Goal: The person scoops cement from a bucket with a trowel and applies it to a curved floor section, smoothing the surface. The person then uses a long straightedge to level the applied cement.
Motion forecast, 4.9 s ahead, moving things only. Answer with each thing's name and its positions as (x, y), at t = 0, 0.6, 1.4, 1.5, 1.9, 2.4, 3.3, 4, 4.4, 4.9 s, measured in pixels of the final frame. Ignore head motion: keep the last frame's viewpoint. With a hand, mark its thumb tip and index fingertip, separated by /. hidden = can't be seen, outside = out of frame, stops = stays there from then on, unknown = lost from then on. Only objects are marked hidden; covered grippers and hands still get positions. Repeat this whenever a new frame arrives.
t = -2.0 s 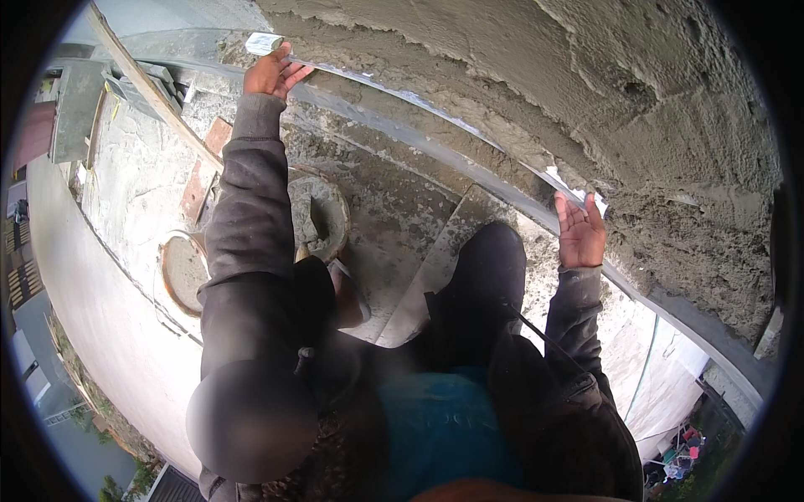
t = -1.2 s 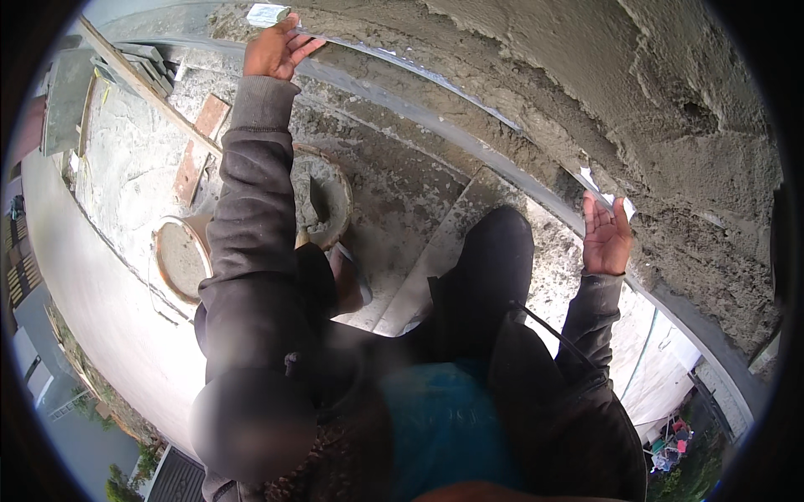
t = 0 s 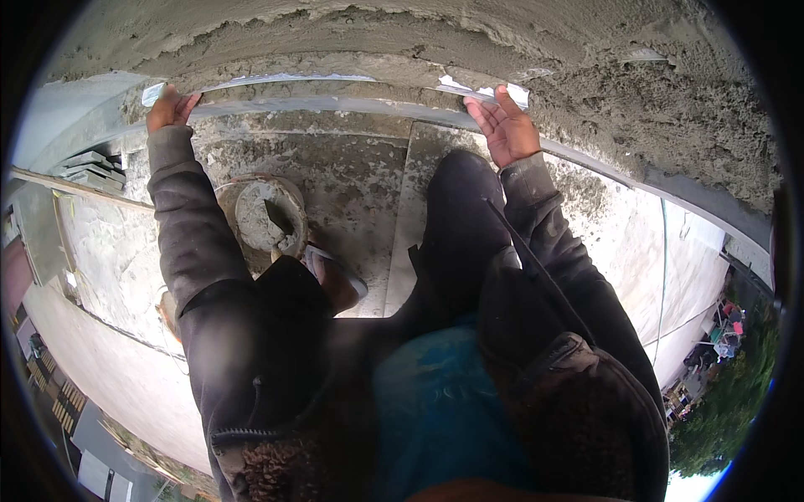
long aluminum straightedge: (324, 77) (310, 153) (308, 51) (330, 42) (327, 41) (301, 39) (283, 30) (305, 15) outside (301, 11)
left hand: (174, 87)/(174, 90) (168, 158)/(172, 162) (133, 95)/(139, 96) (132, 87)/(139, 85) (119, 94)/(128, 91) (111, 90)/(121, 85) (115, 82)/(127, 72) (75, 97)/(89, 89) (65, 96)/(80, 86) (78, 85)/(92, 82)
right hand: (503, 89)/(488, 94) (464, 143)/(455, 150) (525, 77)/(512, 84) (571, 85)/(554, 91) (582, 81)/(560, 83) (576, 82)/(559, 85) (626, 101)/(603, 92) (630, 90)/(602, 82) (659, 80)/(624, 69) (639, 96)/(613, 89)

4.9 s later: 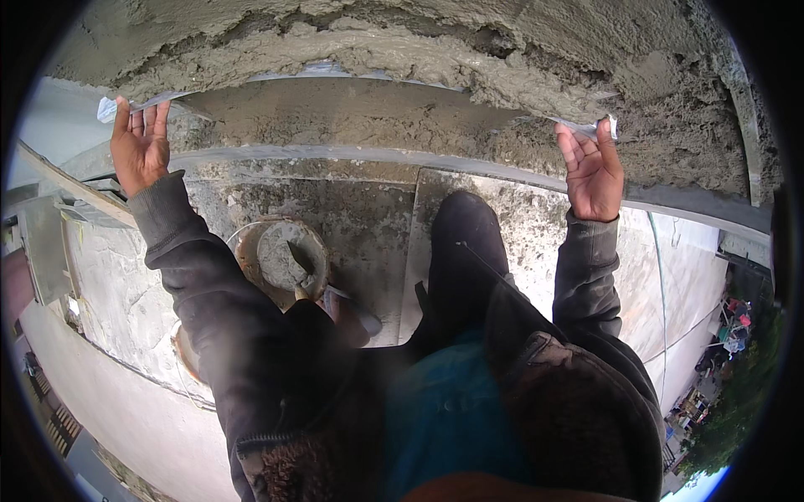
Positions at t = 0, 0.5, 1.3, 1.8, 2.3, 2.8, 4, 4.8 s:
long aluminum straightedge: (352, 70) (352, 92) (361, 129) (302, 185) (421, 29) hidden outside outside
left hand: (124, 98)/(131, 100) (150, 110)/(156, 110) (214, 126)/(214, 126) (159, 165)/(163, 176) (56, 153)/(67, 135) unknown
right hand: (606, 124)/(586, 121) (568, 129)/(556, 128) (522, 144)/(512, 150) (453, 183)/(441, 190) (688, 168)/(704, 156) unknown

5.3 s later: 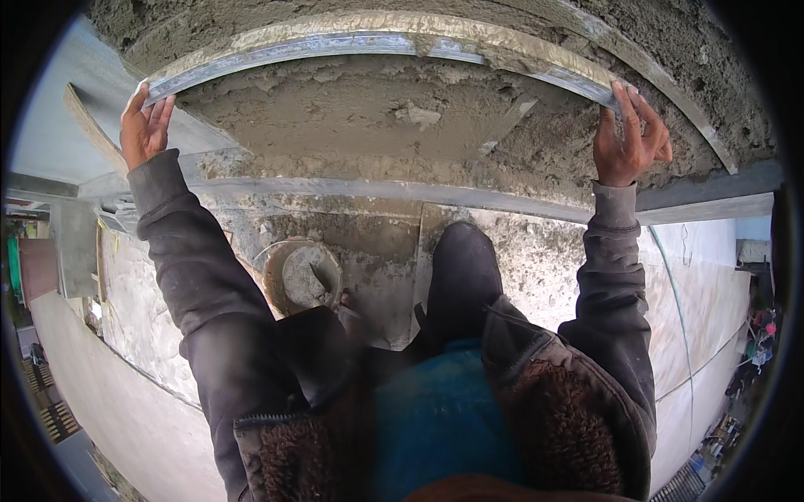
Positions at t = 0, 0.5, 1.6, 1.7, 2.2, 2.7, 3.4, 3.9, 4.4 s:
long aluminum straightedge: (377, 35) (353, 85) (342, 44) (323, 13) (356, 43) (375, 12) (361, 17) (365, 45) (367, 121)
left hand: (146, 85)/(148, 87) (165, 120)/(166, 120) (148, 95)/(147, 94) (119, 86)/(119, 85) (136, 86)/(136, 88) (108, 89)/(118, 85) (120, 90)/(125, 87) (138, 108)/(144, 105) (199, 135)/(198, 137)
right hand: (604, 104)/(611, 86) (544, 124)/(542, 107) (589, 101)/(592, 80) (608, 85)/(612, 62) (585, 103)/(589, 84) (611, 86)/(617, 62) (601, 89)/(605, 65) (590, 95)/(593, 78) (527, 146)/(519, 137)

